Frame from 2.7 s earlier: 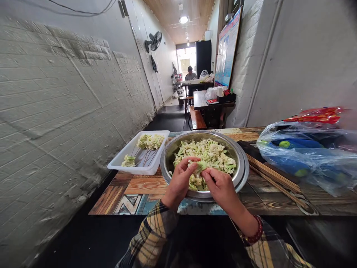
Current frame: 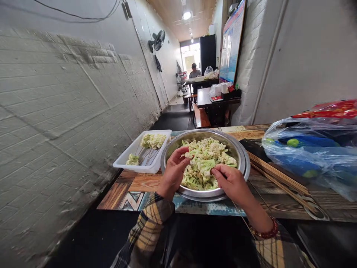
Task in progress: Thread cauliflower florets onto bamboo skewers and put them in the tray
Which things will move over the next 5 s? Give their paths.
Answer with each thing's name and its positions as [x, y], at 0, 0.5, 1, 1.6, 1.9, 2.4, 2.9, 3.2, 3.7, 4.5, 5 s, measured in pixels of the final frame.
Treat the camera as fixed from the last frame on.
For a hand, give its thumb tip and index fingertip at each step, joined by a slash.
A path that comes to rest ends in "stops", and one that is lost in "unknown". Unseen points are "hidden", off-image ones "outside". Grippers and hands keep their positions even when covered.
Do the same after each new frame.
bamboo skewer with cauliflower florets: [211, 170] [207, 173] [205, 173] [209, 171] [209, 171] [198, 176] [196, 179] [197, 174] stops
small cauliflower floret: [188, 156] [186, 158] [193, 163] [184, 161] [184, 159] [184, 160] [182, 161] [184, 163] [183, 163] [185, 164] [188, 164]
left hand: [191, 159]/[188, 148] [191, 162]/[188, 155] [194, 165]/[194, 160] [188, 159]/[186, 158] [188, 159]/[185, 158] [186, 158]/[184, 158] [183, 157]/[181, 158] [185, 158]/[182, 158] [184, 158]/[181, 159] [186, 160]/[184, 162] [188, 162]/[188, 167]
right hand: [213, 170]/[214, 179] [209, 173]/[211, 182] [208, 175]/[211, 183] [212, 172]/[213, 181] [212, 172]/[213, 181] [199, 176]/[202, 186] [198, 180]/[199, 190] [199, 176]/[201, 185] stops

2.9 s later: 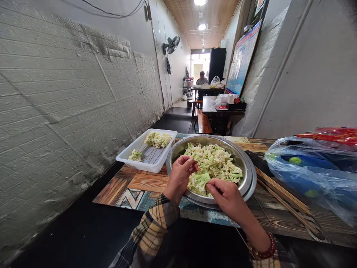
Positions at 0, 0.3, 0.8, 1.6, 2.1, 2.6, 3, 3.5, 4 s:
small cauliflower floret: [193, 163] [195, 165] [195, 165] [196, 166] [198, 167] [197, 167] [196, 167] [201, 168] [198, 166]
left hand: [196, 159]/[192, 159] [197, 160]/[193, 160] [197, 160]/[192, 161] [198, 163]/[196, 164] [199, 165]/[198, 170] [198, 164]/[197, 169] [196, 165]/[196, 170] [200, 169]/[201, 174] [198, 162]/[201, 169]
right hand: [209, 184]/[209, 194] [209, 180]/[210, 190] [209, 180]/[209, 189] [210, 180]/[209, 188] [210, 180]/[211, 189] [209, 183]/[206, 185] [210, 182]/[207, 189] [211, 180]/[209, 189] [209, 181]/[205, 185]

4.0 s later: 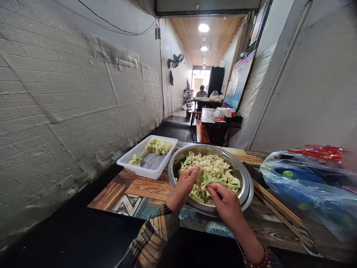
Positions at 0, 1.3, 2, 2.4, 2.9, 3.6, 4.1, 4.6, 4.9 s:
bamboo skewer with cauliflower florets: [208, 184] [211, 184] [213, 181] [223, 176] [228, 175] [225, 177] [218, 182] stops
white cauliflower floret: hidden hidden hidden hidden [207, 173] [201, 164] stops
left hand: [201, 168]/[203, 176] [206, 169]/[204, 179] [206, 169]/[209, 175] [203, 162]/[203, 165] [203, 176]/[210, 175] [207, 166]/[200, 164] [202, 164]/[199, 163] [203, 166]/[201, 161] [202, 166]/[200, 159]
right hand: [210, 188]/[206, 191] [213, 186]/[209, 192] [216, 185]/[213, 193] [226, 180]/[222, 186] [231, 179]/[227, 184] [229, 181]/[225, 186] [223, 187]/[220, 194] stops

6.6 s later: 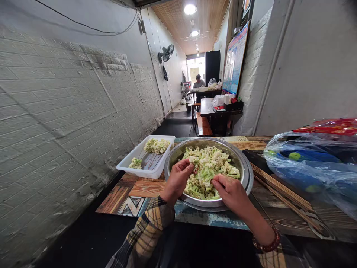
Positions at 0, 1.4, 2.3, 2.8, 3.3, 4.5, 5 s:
bamboo skewer with cauliflower florets: [211, 179] [211, 178] [211, 177] [207, 179] [202, 182] [203, 183] [207, 181]
white cauliflower floret: [192, 161] [195, 162] [198, 164] [191, 165] [185, 166] [190, 169] [193, 166]
left hand: [196, 166]/[196, 162] [198, 167]/[194, 163] [202, 174]/[201, 158] [189, 162]/[195, 162] [189, 167]/[190, 165] [194, 169]/[193, 169] [189, 163]/[194, 162]
right hand: [214, 181]/[213, 188] [214, 180]/[214, 187] [214, 183]/[212, 188] [211, 185]/[207, 185] [206, 186]/[203, 187] [205, 187]/[203, 192] [210, 185]/[208, 189]

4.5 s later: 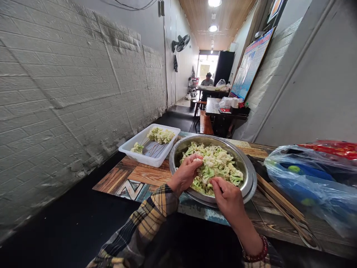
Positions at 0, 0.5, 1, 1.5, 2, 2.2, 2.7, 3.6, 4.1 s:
bamboo skewer with cauliflower florets: [210, 177] [215, 176] [229, 170] [232, 170] [232, 170] [232, 170] [219, 177] [211, 177] [212, 178]
pale cauliflower floret: hidden hidden hidden hidden [205, 168] [208, 159] [203, 159] [199, 160] [199, 160]
left hand: [205, 162]/[203, 162] [202, 155]/[205, 155] [205, 150]/[204, 151] [207, 171]/[213, 175] [204, 171]/[204, 173] [209, 162]/[210, 159] [204, 152]/[201, 155] [200, 157]/[199, 159] [200, 156]/[198, 160]
right hand: [213, 181]/[209, 186] [218, 180]/[214, 184] [233, 175]/[228, 177] [239, 175]/[231, 177] [238, 176]/[232, 178] [238, 175]/[231, 179] [225, 181]/[221, 190] [216, 182]/[213, 187] [217, 183]/[212, 187]

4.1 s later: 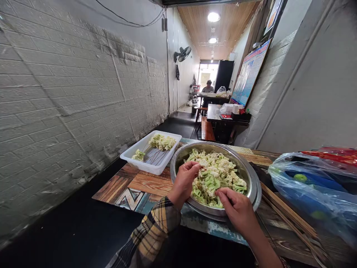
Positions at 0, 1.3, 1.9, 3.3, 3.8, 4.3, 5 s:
bamboo skewer with cauliflower florets: [215, 188] [217, 187] [214, 189] [222, 183] [201, 179] [163, 158] [142, 158]
left hand: [202, 165]/[200, 169] [205, 166]/[207, 170] [202, 165]/[200, 169] [197, 159]/[205, 161] [193, 173]/[196, 165] [148, 173]/[146, 164] [142, 187]/[142, 181]
right hand: [220, 193]/[215, 198] [220, 192]/[217, 196] [218, 194]/[214, 195] [227, 186]/[220, 190] [208, 186]/[207, 191] [177, 156]/[176, 158] [152, 153]/[150, 156]

